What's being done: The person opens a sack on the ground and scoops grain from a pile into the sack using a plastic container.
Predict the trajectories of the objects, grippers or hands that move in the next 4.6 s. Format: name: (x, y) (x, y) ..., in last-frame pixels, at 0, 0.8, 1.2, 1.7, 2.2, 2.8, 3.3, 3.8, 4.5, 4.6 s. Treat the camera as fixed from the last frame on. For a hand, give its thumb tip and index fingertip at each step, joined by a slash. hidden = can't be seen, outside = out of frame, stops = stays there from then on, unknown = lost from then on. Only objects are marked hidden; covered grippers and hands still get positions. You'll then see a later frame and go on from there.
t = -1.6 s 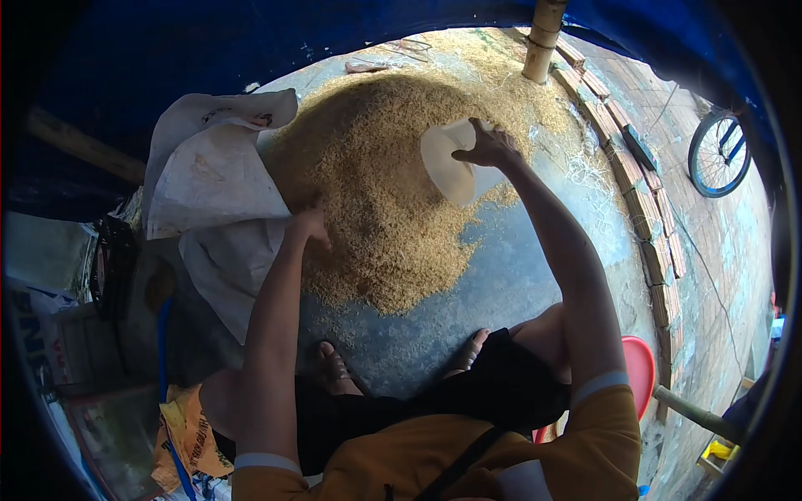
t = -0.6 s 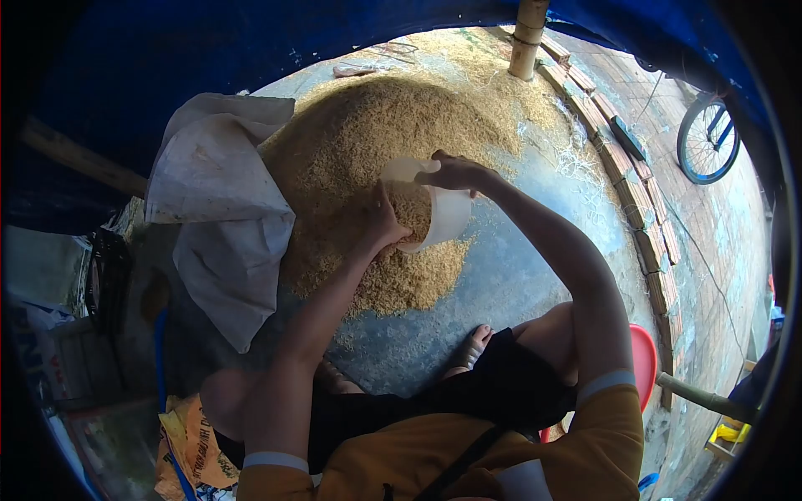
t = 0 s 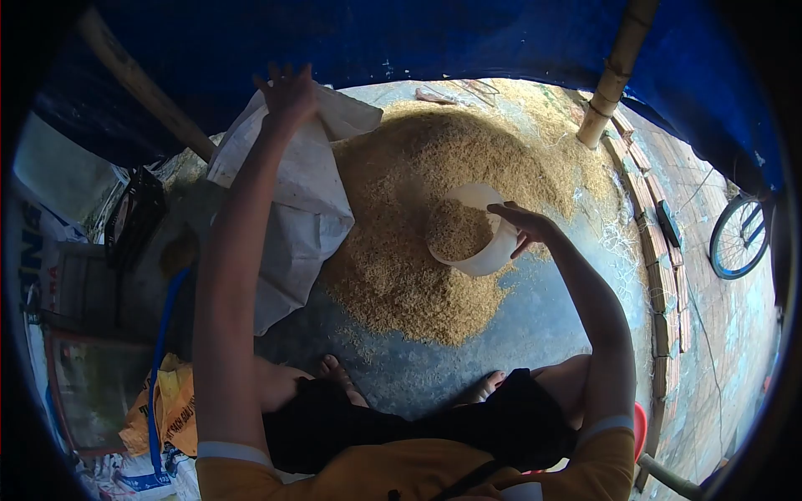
translucent plastic container: (474, 230) (496, 129) (510, 109) (424, 35) (374, 84) (271, 101) (458, 68) (522, 128) (429, 175) (430, 192)
white woven sack: (288, 194) (298, 160) (318, 174) (300, 190) (274, 217) (260, 234) (262, 201) (232, 193) (248, 200) (249, 200)
left hand: (309, 96)/(306, 66) (436, 185)/(426, 173) (361, 111)/(357, 97) (331, 136)/(336, 129) (290, 170)/(295, 161) (270, 193)/(271, 184) (202, 132)/(198, 132) (133, 141)/(126, 152) (174, 180)/(169, 173) (174, 172)/(169, 161)
right hand: (492, 207)/(499, 206) (532, 136)/(535, 130) (556, 110)/(542, 121) (477, 25)/(467, 46) (370, 100)/(414, 60) (299, 135)/(279, 78) (465, 84)/(514, 81) (514, 143)/(555, 116) (441, 208)/(423, 157) (442, 225)/(427, 170)

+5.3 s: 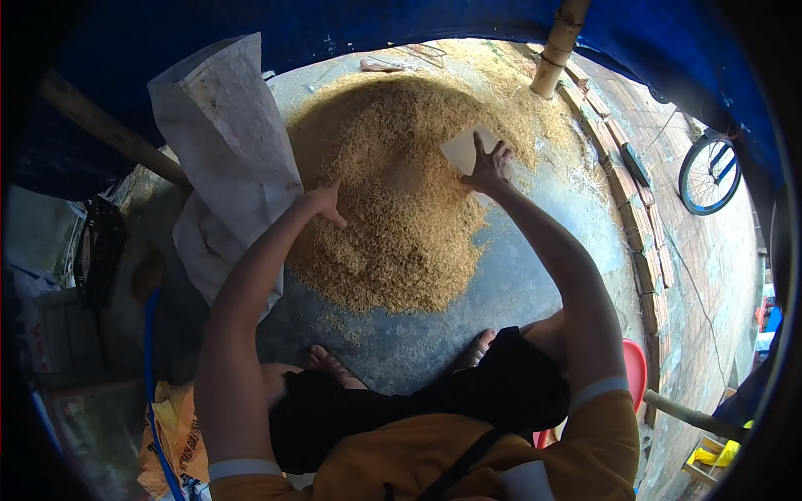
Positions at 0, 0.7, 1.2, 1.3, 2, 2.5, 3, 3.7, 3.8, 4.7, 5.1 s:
translucent plastic container: (472, 155) (429, 189) (475, 163) (488, 161) (424, 203) (425, 204) (468, 163) (484, 134) (485, 135) (495, 138) (493, 140)
white woven sack: (236, 173) (236, 173) (236, 173) (236, 173) (236, 173) (263, 175) (297, 191) (300, 189) (301, 189) (299, 195) (304, 190)
left hand: (347, 225)/(342, 179) (393, 215)/(377, 174) (360, 221)/(353, 179) (356, 248)/(355, 200) (389, 136)/(382, 121) (335, 166)/(321, 151) (339, 266)/(345, 248) (400, 176)/(418, 152) (404, 188)/(426, 167) (387, 202)/(416, 185) (413, 181)/(409, 183)
right hand: (465, 176)/(475, 128) (425, 188)/(448, 150) (472, 162)/(496, 136) (473, 175)/(496, 137) (442, 192)/(447, 174) (445, 193)/(447, 173) (492, 148)/(497, 153) (509, 125)/(507, 126) (511, 129)/(507, 127) (518, 133)/(515, 131) (522, 135)/(516, 133)

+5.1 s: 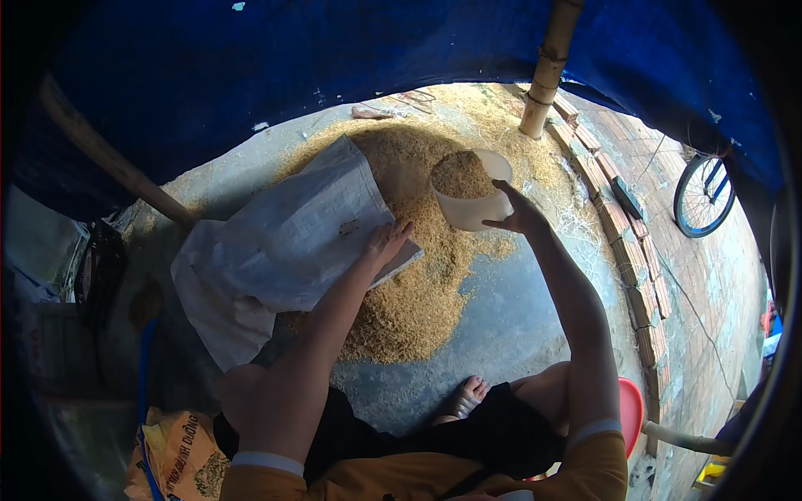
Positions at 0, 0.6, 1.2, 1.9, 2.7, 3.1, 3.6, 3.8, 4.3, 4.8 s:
translucent plastic container: (472, 190) (431, 150) (275, 165) (258, 171) (418, 126) (367, 222) (430, 182) (445, 192) (400, 235) (397, 249)
white woven sack: (291, 240) (287, 250) (248, 282) (250, 285) (189, 225) (231, 234) (239, 235) (246, 230) (262, 211) (262, 211)
left hand: (396, 232)/(393, 234) (315, 225)/(315, 215) (257, 233)/(256, 221) (230, 274)/(228, 263) (79, 171)/(75, 168) (163, 176)/(156, 163) (224, 145)/(220, 104) (251, 142)/(247, 100) (351, 305)/(343, 253) (375, 280)/(349, 234)
right hand: (500, 184)/(496, 181) (460, 148)/(466, 145) (292, 204)/(299, 130) (292, 206)/(274, 142) (418, 165)/(431, 116) (381, 255)/(356, 208) (436, 216)/(437, 165) (444, 217)/(456, 169) (398, 260)/(413, 205) (392, 255)/(415, 210)

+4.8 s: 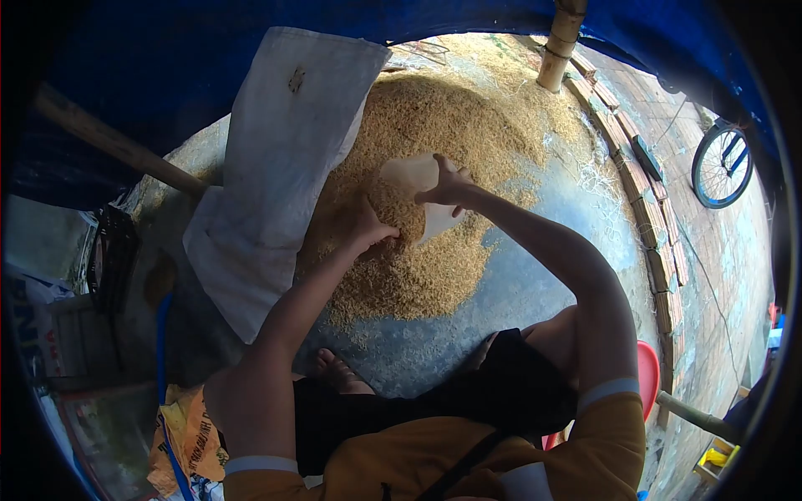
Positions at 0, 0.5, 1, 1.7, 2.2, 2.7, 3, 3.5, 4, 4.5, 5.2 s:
translucent plastic container: (420, 198) (430, 191) (430, 190) (487, 147) (497, 155) (466, 108) (390, 75) (268, 140) (234, 119) (420, 57) (329, 128)
white woven sack: (278, 169) (278, 169) (273, 171) (321, 196) (318, 193) (316, 200) (287, 217) (255, 250) (242, 251) (222, 196) (206, 196)
left hand: (396, 232)/(367, 186) (372, 144)/(369, 125) (345, 140)/(340, 113) (380, 237)/(389, 220) (422, 208)/(434, 197) (346, 163)/(349, 162) (300, 173)/(311, 148) (243, 244)/(250, 224) (222, 240)/(220, 228) (117, 151)/(113, 150) (66, 171)/(62, 181)
right hand: (416, 204)/(437, 158) (453, 184)/(458, 170) (454, 182)/(460, 171) (511, 135)/(517, 144) (522, 144)/(525, 148) (490, 127)/(489, 102) (405, 74)/(443, 58) (278, 172)/(278, 102) (274, 153)/(246, 84) (425, 67)/(481, 51) (357, 143)/(314, 122)

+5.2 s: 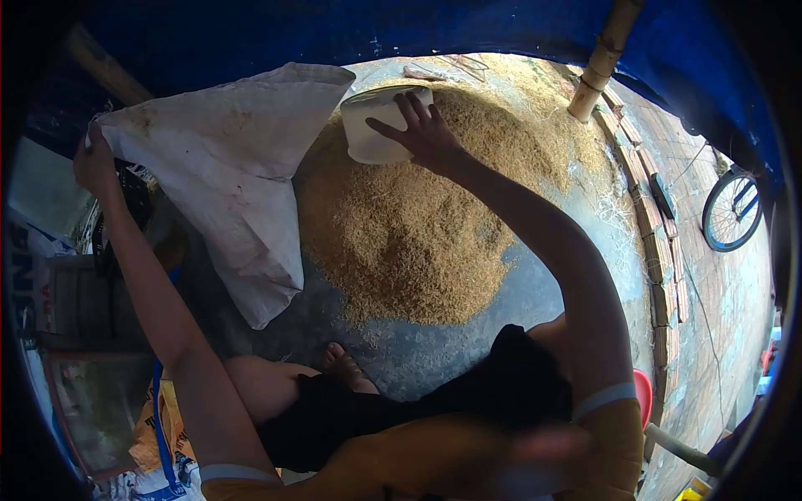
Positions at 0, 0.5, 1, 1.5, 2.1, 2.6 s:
translucent plastic container: (382, 125) (366, 166) (427, 179) (507, 167) (465, 196) (463, 204)
white woven sack: (238, 173) (255, 170) (286, 188) (300, 167) stops
left hand: (98, 118)/(90, 129) (147, 96)/(135, 94) (311, 95)/(317, 61) (378, 215)/(392, 173) (416, 248)/(397, 188) (456, 215)/(456, 183)
right hand: (405, 145)/(371, 117) (391, 191)/(351, 182) (458, 207)/(427, 165) (496, 188)/(520, 144) (459, 218)/(480, 168) (476, 200)/(484, 175)

